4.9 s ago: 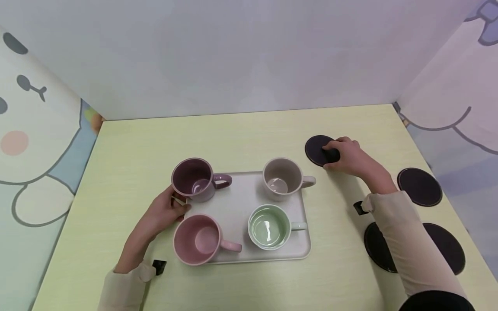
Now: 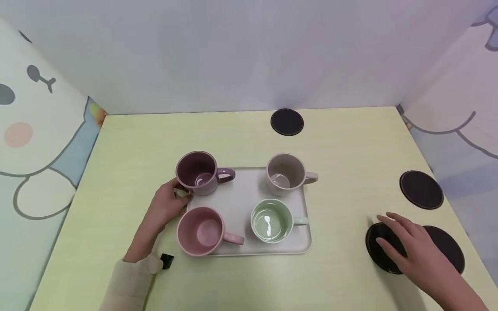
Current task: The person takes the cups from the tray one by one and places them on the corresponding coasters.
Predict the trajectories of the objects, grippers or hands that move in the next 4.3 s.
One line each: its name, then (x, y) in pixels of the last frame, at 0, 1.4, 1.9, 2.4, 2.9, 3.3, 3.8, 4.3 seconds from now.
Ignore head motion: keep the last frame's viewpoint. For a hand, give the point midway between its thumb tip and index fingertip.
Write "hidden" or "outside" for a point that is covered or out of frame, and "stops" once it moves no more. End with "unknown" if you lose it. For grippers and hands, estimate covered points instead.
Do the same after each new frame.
round black coaster: (389, 247) (383, 239) (378, 235) (373, 228) (369, 222) (364, 215) (360, 207) (358, 204)
right hand: (382, 232) (381, 244) (377, 238) (372, 232) (367, 225) (363, 217) (359, 209) (357, 206)

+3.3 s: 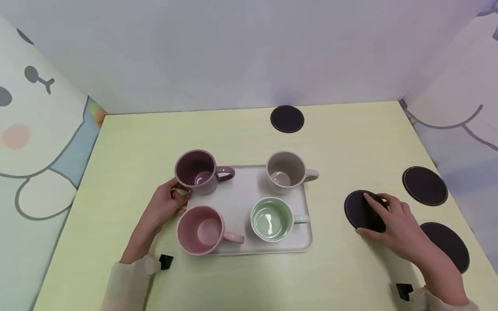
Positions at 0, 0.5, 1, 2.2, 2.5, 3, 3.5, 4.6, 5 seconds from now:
round black coaster: (366, 213) (362, 204) (360, 202) (356, 198) (354, 195) (352, 191) (350, 185) (341, 175) (338, 170)
right hand: (365, 215) (361, 206) (359, 204) (355, 200) (352, 199) (350, 195) (348, 190) (341, 177) (338, 174)

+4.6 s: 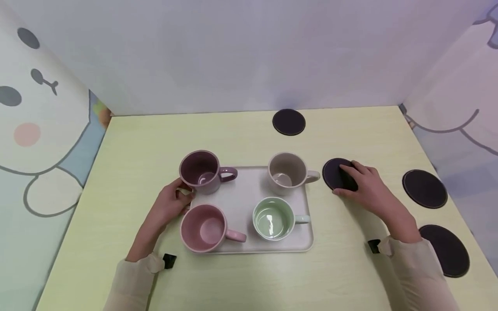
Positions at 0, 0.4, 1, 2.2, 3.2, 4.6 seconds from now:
round black coaster: (342, 176) (338, 172) (332, 166) (325, 160) (319, 154) (312, 144)
right hand: (341, 179) (338, 175) (333, 170) (326, 163) (319, 156) (312, 146)

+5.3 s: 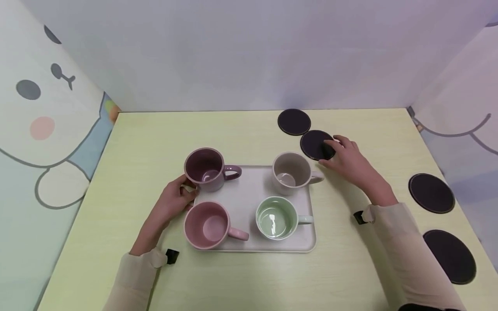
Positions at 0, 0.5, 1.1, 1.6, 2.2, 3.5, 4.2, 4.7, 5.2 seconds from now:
round black coaster: (449, 257) (449, 257) (449, 257) (449, 257) (449, 257) (446, 255) (442, 250) (436, 241) (426, 232)
right hand: (325, 152) (340, 173) (362, 193) (383, 205) (413, 221) (444, 245) (438, 240) (434, 233) (423, 223)

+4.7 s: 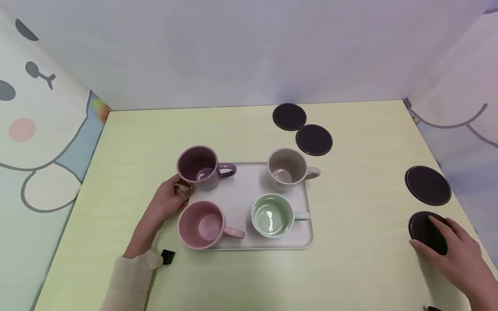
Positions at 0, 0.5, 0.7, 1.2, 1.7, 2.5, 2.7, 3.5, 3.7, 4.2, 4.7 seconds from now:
round black coaster: (433, 235) (424, 226) (420, 222) (413, 218) (404, 216) (389, 203) (385, 200) (376, 193) (372, 190) (364, 184) (360, 180)
right hand: (431, 227) (420, 217) (416, 215) (410, 211) (402, 210) (387, 201) (382, 197) (372, 191) (369, 188) (361, 181) (356, 178)

